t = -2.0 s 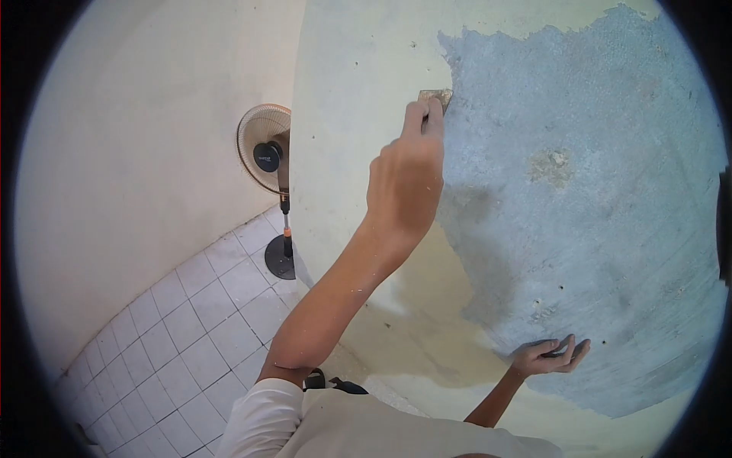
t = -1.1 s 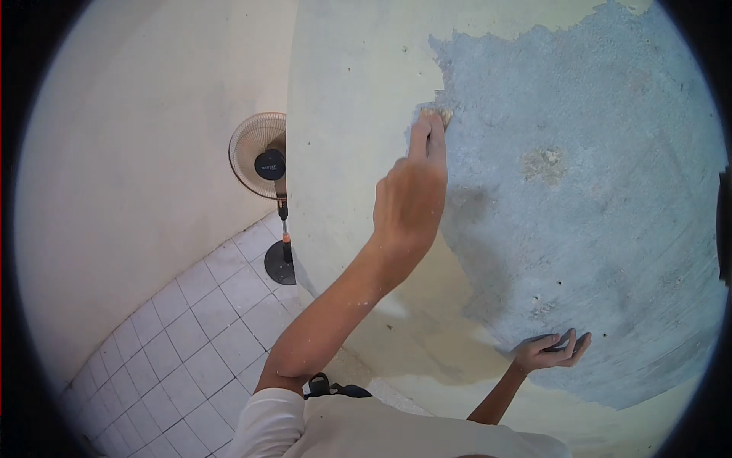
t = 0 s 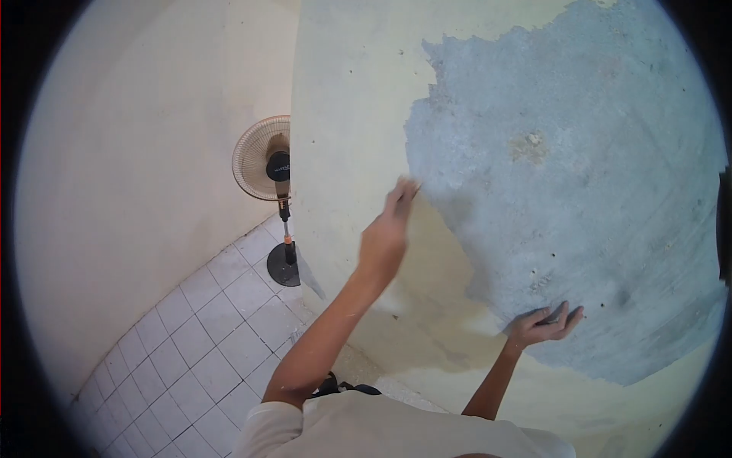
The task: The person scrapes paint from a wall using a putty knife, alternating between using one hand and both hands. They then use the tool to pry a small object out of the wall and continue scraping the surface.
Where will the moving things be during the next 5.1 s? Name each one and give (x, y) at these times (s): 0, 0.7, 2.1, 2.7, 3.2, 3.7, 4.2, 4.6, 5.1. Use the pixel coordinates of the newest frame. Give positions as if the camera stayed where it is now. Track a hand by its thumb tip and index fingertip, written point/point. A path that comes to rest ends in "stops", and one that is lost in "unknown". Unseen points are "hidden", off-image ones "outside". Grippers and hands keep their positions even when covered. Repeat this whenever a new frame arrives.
rusty metal putty knife: (407, 195) hidden (479, 309) (482, 303) (477, 297) (481, 300) (481, 305) (477, 297) (477, 293)
left hand: (392, 220)/(406, 188) (232, 419)/(229, 420) (476, 300)/(485, 317) (472, 287)/(495, 299) (468, 281)/(486, 300) (473, 281)/(490, 303) (471, 282)/(487, 303) stops
right hand: (553, 309)/(570, 303) (434, 411)/(438, 407) (485, 319)/(473, 314) (487, 311)/(480, 296) (480, 309)/(472, 301) (483, 313)/(477, 299) (483, 313)/(477, 299) (483, 309)/(475, 295) (481, 305)/(474, 291)

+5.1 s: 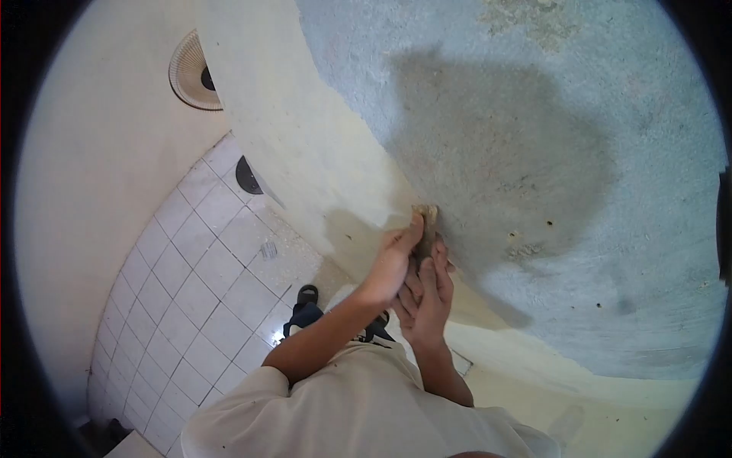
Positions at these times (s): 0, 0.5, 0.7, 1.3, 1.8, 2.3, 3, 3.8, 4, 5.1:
rusty metal putty knife: (426, 243) (430, 248) (427, 247) (420, 236) (413, 230) (414, 230) (413, 231) (405, 214) (405, 208) (387, 186)
left hand: (419, 219)/(439, 251) (418, 213)/(440, 246) (414, 212)/(437, 244) (409, 203)/(435, 238) (403, 195)/(428, 230) (405, 195)/(428, 229) (401, 190)/(430, 230) (398, 180)/(429, 223) (393, 172)/(426, 213) (375, 150)/(407, 192)
right hand: (429, 261)/(424, 236) (429, 260)/(428, 237) (429, 258)/(424, 237) (426, 251)/(418, 227) (418, 246)/(411, 226) (418, 246)/(413, 221) (419, 242)/(418, 218) (415, 233)/(414, 209) (411, 227)/(410, 200) (394, 205)/(392, 180)

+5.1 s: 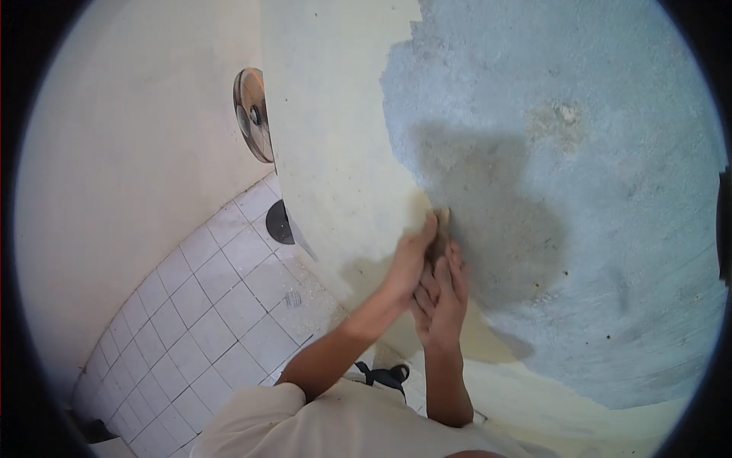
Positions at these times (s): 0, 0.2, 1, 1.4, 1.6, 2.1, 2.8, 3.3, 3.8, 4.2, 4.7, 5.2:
rusty metal putty knife: (438, 246) (441, 257) (413, 210) (398, 190) (393, 185) (384, 176) (464, 310) (470, 314) (466, 304) (469, 305) (467, 297) (462, 295)
left hand: (431, 217)/(454, 252) (430, 217)/(451, 255) (408, 182)/(431, 222) (391, 157)/(416, 198) (384, 155)/(411, 194) (374, 145)/(398, 180) (463, 286)/(481, 311) (463, 288)/(482, 311) (458, 278)/(473, 303) (460, 278)/(476, 302) (458, 276)/(475, 302) (454, 273)/(475, 298)
right hand: (444, 262)/(441, 241) (441, 265)/(440, 243) (421, 233)/(420, 211) (405, 205)/(402, 187) (401, 202)/(399, 183) (387, 190)/(387, 172) (471, 319)/(459, 308) (476, 321)/(462, 321) (471, 313)/(462, 313) (473, 312)/(470, 306) (472, 309)/(463, 300) (472, 307)/(462, 298)

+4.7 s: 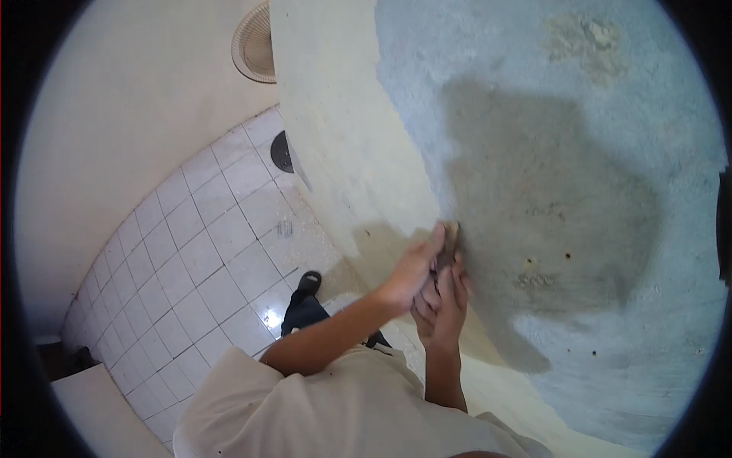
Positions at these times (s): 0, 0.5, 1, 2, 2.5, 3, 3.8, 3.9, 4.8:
rusty metal putty knife: (446, 254) (442, 250) (443, 262) (439, 259) (432, 238) (438, 246) (437, 256) (436, 255) (436, 248)
left hand: (440, 226)/(455, 262) (437, 221)/(456, 258) (442, 228)/(452, 267) (439, 225)/(449, 263) (432, 208)/(444, 248) (434, 209)/(449, 250) (439, 220)/(446, 261) (439, 221)/(447, 263) (433, 212)/(443, 254)
right hand: (449, 270)/(441, 257) (449, 267)/(440, 254) (445, 274)/(439, 269) (443, 271)/(441, 264) (442, 253)/(437, 245) (443, 257)/(435, 256) (440, 267)/(430, 269) (438, 269)/(429, 274) (439, 261)/(437, 258)

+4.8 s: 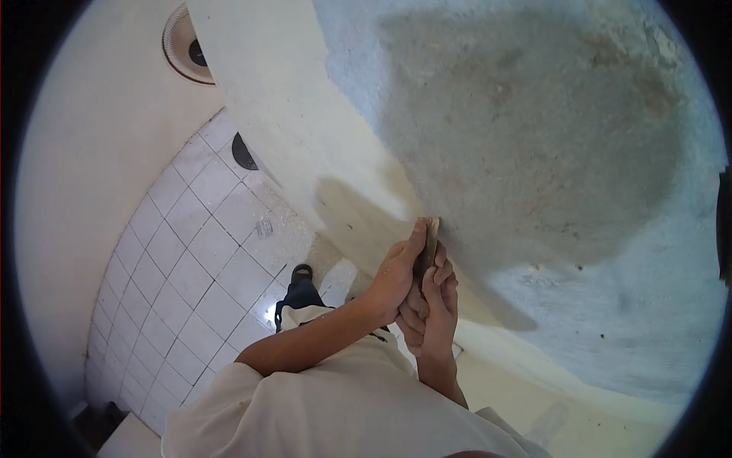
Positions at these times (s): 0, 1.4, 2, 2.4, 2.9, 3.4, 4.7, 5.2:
rusty metal putty knife: (427, 256) (421, 247) (421, 250) (419, 248) (420, 248) (422, 257) (410, 378) (349, 351)
left hand: (417, 217)/(436, 261) (410, 207)/(430, 247) (410, 209)/(431, 250) (410, 210)/(429, 248) (411, 209)/(429, 247) (407, 220)/(439, 256) (310, 402)/(305, 372) (303, 367)/(308, 359)
right hand: (432, 270)/(430, 266) (429, 259)/(428, 253) (430, 260)/(431, 260) (431, 259)/(430, 250) (430, 260)/(431, 258) (429, 275)/(412, 246) (342, 392)/(349, 345) (275, 390)/(299, 306)

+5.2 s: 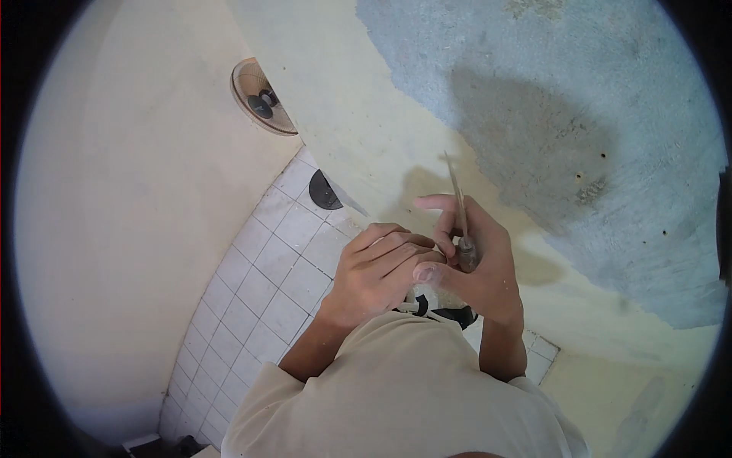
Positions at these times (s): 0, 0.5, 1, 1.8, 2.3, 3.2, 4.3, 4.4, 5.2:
rusty metal putty knife: (463, 224) (473, 231) (475, 236) (510, 214) (498, 197) (492, 185) (495, 182) (494, 179) (482, 166)
left hand: (429, 273)/(434, 256) (438, 287)/(433, 272) (423, 278)/(435, 281) (496, 230)/(502, 194) (502, 234)/(494, 180) (497, 228)/(487, 169) (504, 233)/(489, 169) (502, 232)/(486, 168) (501, 230)/(483, 163)
right hand: (413, 270)/(424, 207) (430, 266)/(431, 218) (471, 243)/(460, 220) (513, 226)/(507, 203) (504, 199)/(492, 184) (495, 191)/(486, 174) (496, 192)/(486, 177) (494, 190)/(485, 176) (484, 187)/(475, 172)

